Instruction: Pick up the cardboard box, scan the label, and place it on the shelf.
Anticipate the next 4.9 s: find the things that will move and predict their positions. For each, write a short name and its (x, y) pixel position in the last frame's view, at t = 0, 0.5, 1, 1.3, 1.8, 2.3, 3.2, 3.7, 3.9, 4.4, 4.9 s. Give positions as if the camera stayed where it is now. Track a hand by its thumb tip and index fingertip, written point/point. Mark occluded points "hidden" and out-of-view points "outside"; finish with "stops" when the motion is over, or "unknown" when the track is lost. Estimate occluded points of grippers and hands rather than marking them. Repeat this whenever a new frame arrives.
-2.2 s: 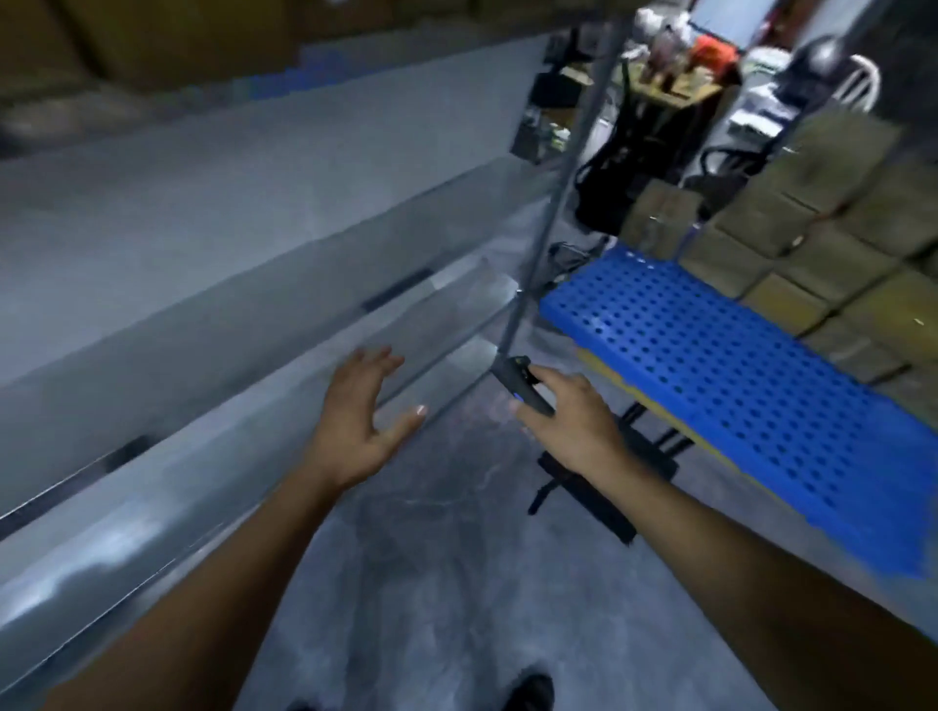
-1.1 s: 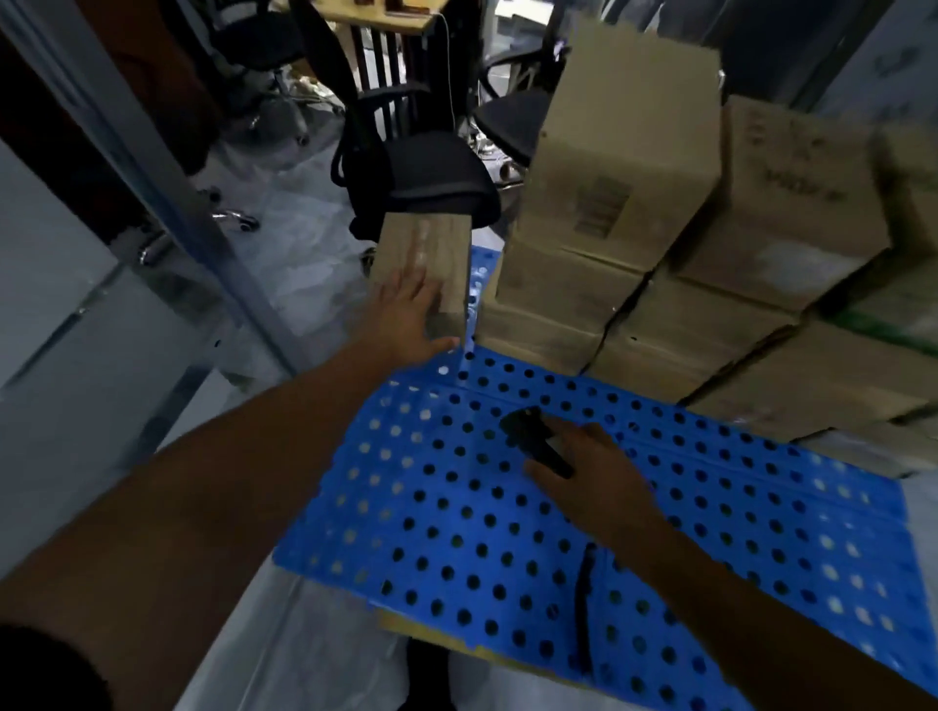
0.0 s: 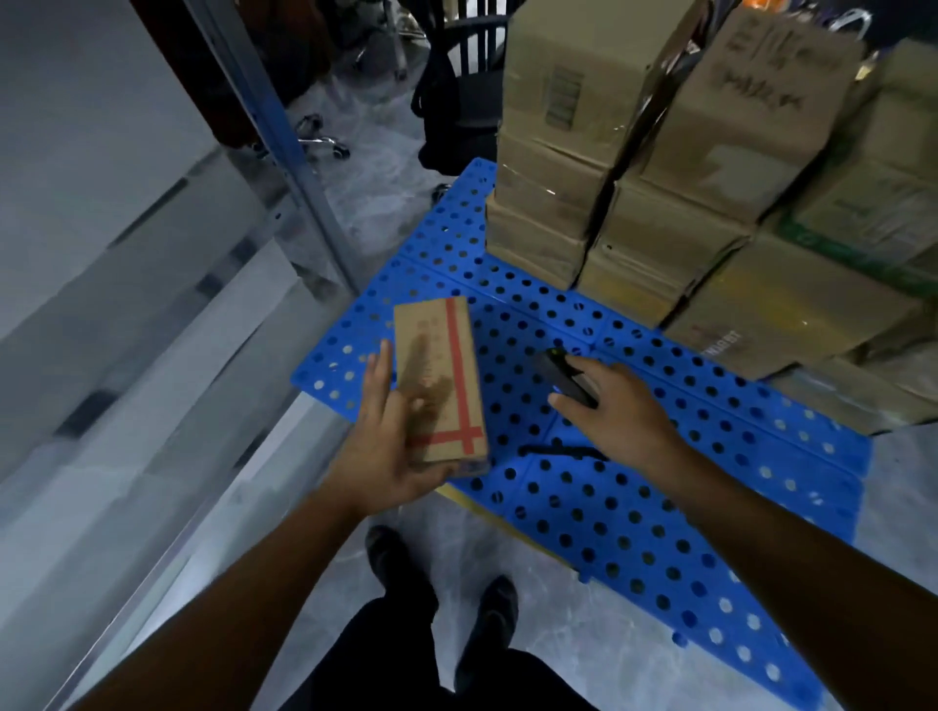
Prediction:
black handheld barcode scanner: (567, 378) (498, 381) (426, 353) (443, 368) (422, 404) outside outside (29, 463) (388, 345) (670, 311) (648, 289)
small cardboard box with lettered tape and red stripes: (440, 384) (393, 381) (370, 358) (361, 357) (313, 413) outside outside hidden hidden hidden hidden
plain cardboard box with scribbled label: (594, 73) (594, 73) (594, 73) (594, 73) (594, 73) (594, 73) (594, 73) (594, 73) (594, 73) (598, 41) (563, 61)
left hand: (465, 464)/(428, 368) (386, 456)/(346, 367) (395, 433)/(342, 364) (388, 428)/(350, 361) (335, 490)/(288, 418) outside outside outside (215, 410)/(213, 336) (562, 100)/outside (528, 148)/(501, 64)
right hand: (550, 389)/(569, 350) (483, 397)/(498, 351) (423, 366)/(427, 325) (441, 377)/(447, 338) (405, 426)/(420, 389) outside outside (4, 497)/(36, 432) (360, 370)/(403, 307) (643, 319)/(684, 287) (626, 295)/(661, 264)

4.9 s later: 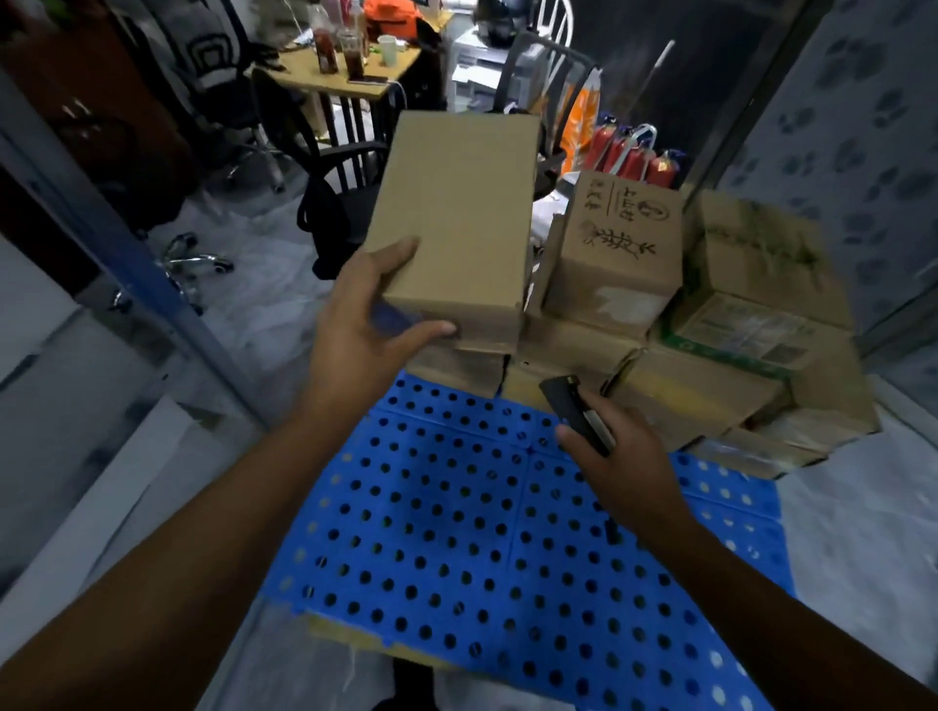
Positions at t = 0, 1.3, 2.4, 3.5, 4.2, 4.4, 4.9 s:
black handheld barcode scanner: (577, 413) (455, 605) (417, 554) outside outside outside (334, 482)
plain cardboard box with scribbled label: (457, 224) (357, 534) (321, 534) hidden hidden hidden hidden
left hand: (448, 319)/(406, 248) (388, 642)/(358, 557) (328, 629)/(280, 547) unknown
right hand: (561, 426)/(582, 385) (441, 631)/(459, 562) (413, 579)/(410, 513) outside unknown

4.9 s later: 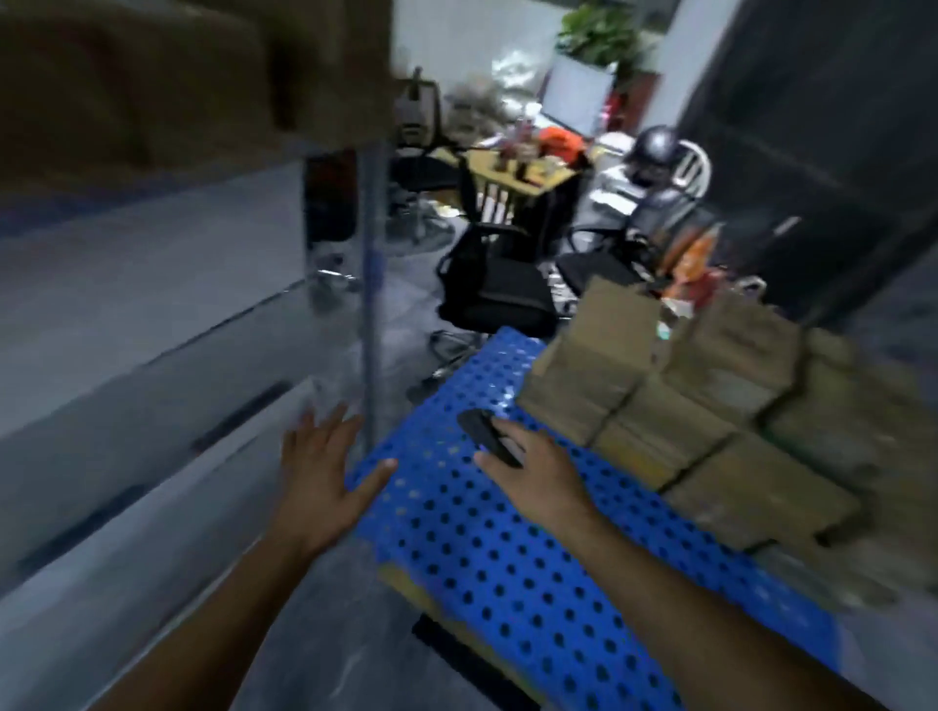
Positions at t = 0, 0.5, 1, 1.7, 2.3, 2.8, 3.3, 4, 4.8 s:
black handheld barcode scanner: (491, 437) (625, 472) (610, 465) (564, 549) (564, 515) (554, 498) (548, 466) (526, 475) (356, 556)
narrow cardboard box with clear tape: (604, 337) (603, 333) (548, 353) (494, 481) (475, 468) (459, 468) (465, 458) (446, 452) (237, 538)
left hand: (391, 462)/(364, 421) (590, 373)/(579, 308) (533, 404)/(529, 353) (517, 573)/(495, 488) (499, 546)/(475, 473) (482, 541)/(437, 461) (452, 537)/(404, 474) (464, 520)/(409, 459) (278, 624)/(183, 575)
right hand: (474, 455)/(488, 417) (611, 475)/(631, 457) (597, 468)/(615, 452) (551, 554)/(561, 528) (558, 524)/(565, 489) (550, 509)/(549, 470) (542, 477)/(542, 438) (528, 488)/(509, 449) (346, 574)/(341, 548)

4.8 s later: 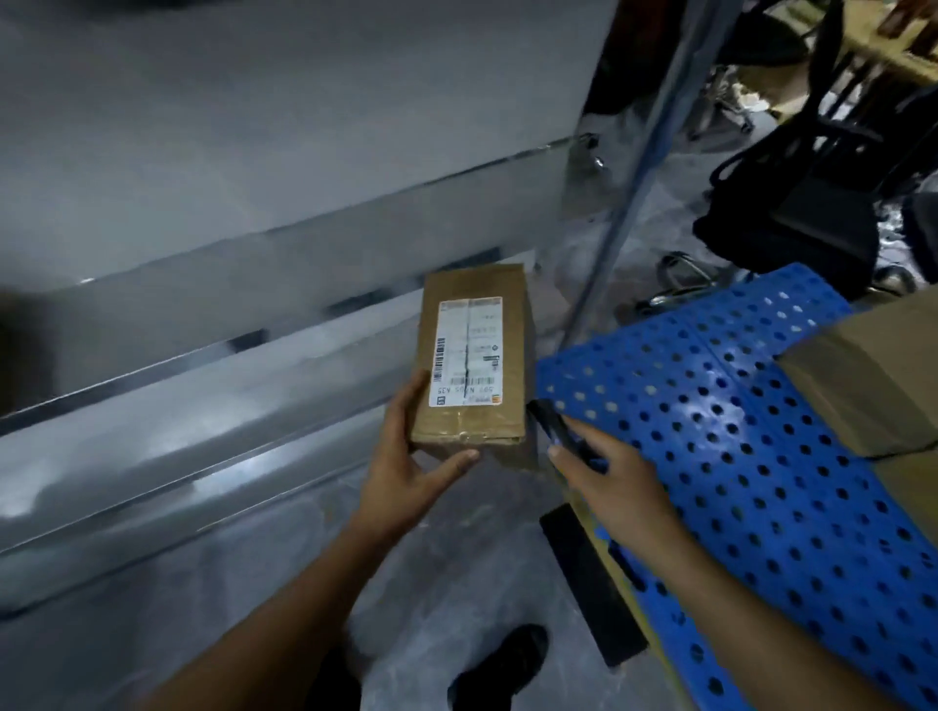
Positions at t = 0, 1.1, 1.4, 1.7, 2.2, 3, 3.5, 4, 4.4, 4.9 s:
black handheld barcode scanner: (566, 435) (165, 326) (510, 387) (801, 503) (909, 560) (877, 524) (830, 470) (780, 446) (805, 459) (811, 487)
narrow cardboard box with clear tape: (473, 362) outside stops
wide cardboard box with small square sticker: (872, 374) (872, 374) (872, 374) (872, 374) (902, 367) (749, 384) (759, 347) (731, 391) (729, 388) (724, 390)
left hand: (480, 453)/(422, 372) (55, 370)/(10, 312) (383, 413)/(389, 359) (724, 448)/(691, 403) (849, 442)/(886, 362) (719, 430)/(757, 373) (742, 430)/(767, 362) (669, 427)/(684, 345) (661, 428)/(680, 352) (659, 434)/(667, 358)
right hand: (549, 446)/(555, 420) (153, 336)/(156, 308) (486, 399)/(500, 375) (769, 504)/(815, 477) (875, 550)/(923, 543) (845, 516)/(898, 514) (799, 465)/(858, 456) (760, 449)/(801, 429) (792, 465)/(820, 435) (798, 498)/(815, 475)

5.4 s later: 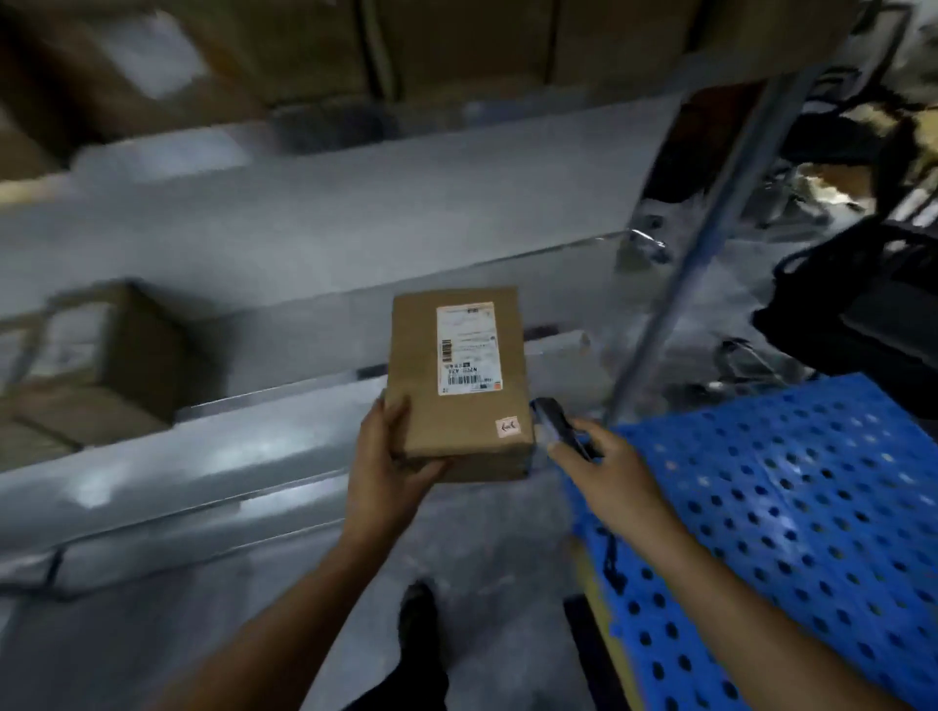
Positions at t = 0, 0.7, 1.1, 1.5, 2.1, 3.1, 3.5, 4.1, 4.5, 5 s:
black handheld barcode scanner: (564, 428) (278, 346) (420, 333) (847, 543) outside (823, 650) (760, 567) (754, 543) (795, 576) (846, 604)
wide cardboard box with small square sticker: (460, 381) (198, 328) (201, 339) stops
small cardboard box with Chinese characters: outside outside outside outside outside (725, 518) (720, 490) (716, 492) (719, 496) (709, 488)
left hand: (448, 462)/(406, 393) (239, 375)/(186, 346) (326, 352)/(294, 312) (690, 520)/(667, 465) outside (730, 608)/(741, 523) (690, 554)/(716, 464) (658, 530)/(678, 443) (667, 530)/(680, 462) (681, 541)/(673, 467)
right hand: (551, 439)/(555, 422) (266, 353)/(272, 345) (410, 346)/(411, 330) (816, 549)/(830, 528) outside (808, 648)/(849, 629) (746, 563)/(781, 540) (741, 547)/(771, 514) (786, 581)/(801, 538) (838, 611)/(843, 556)

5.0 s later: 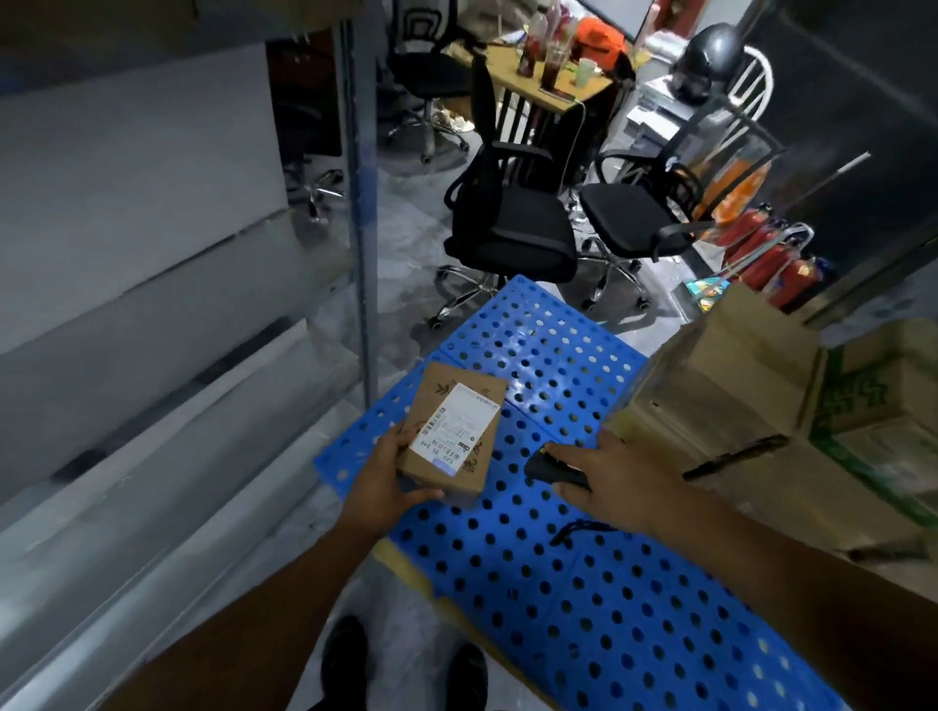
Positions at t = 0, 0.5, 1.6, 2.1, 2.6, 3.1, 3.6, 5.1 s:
black handheld barcode scanner: (557, 471) (302, 462) (81, 413) (629, 439) (762, 508) (654, 516) (617, 518) (535, 469)
small cardboard box with Chinese characters: (453, 428) (157, 482) outside hidden hidden hidden hidden hidden
taped cardboard box with label marked 7786: (728, 374) (728, 374) (728, 374) (728, 374) (759, 369) (574, 451) (561, 458) (460, 448)
left hand: (448, 493)/(417, 431) (226, 548)/(105, 538) outside (554, 432)/(534, 396) (715, 416)/(727, 355) (539, 526)/(538, 469) (576, 549)/(541, 457) (475, 539)/(405, 437)
right hand: (554, 481)/(545, 436) (290, 478)/(275, 438) (61, 427)/(68, 399) (620, 447)/(620, 429) (753, 512)/(743, 494) (645, 521)/(641, 495) (609, 522)/(606, 498) (538, 487)/(522, 439)

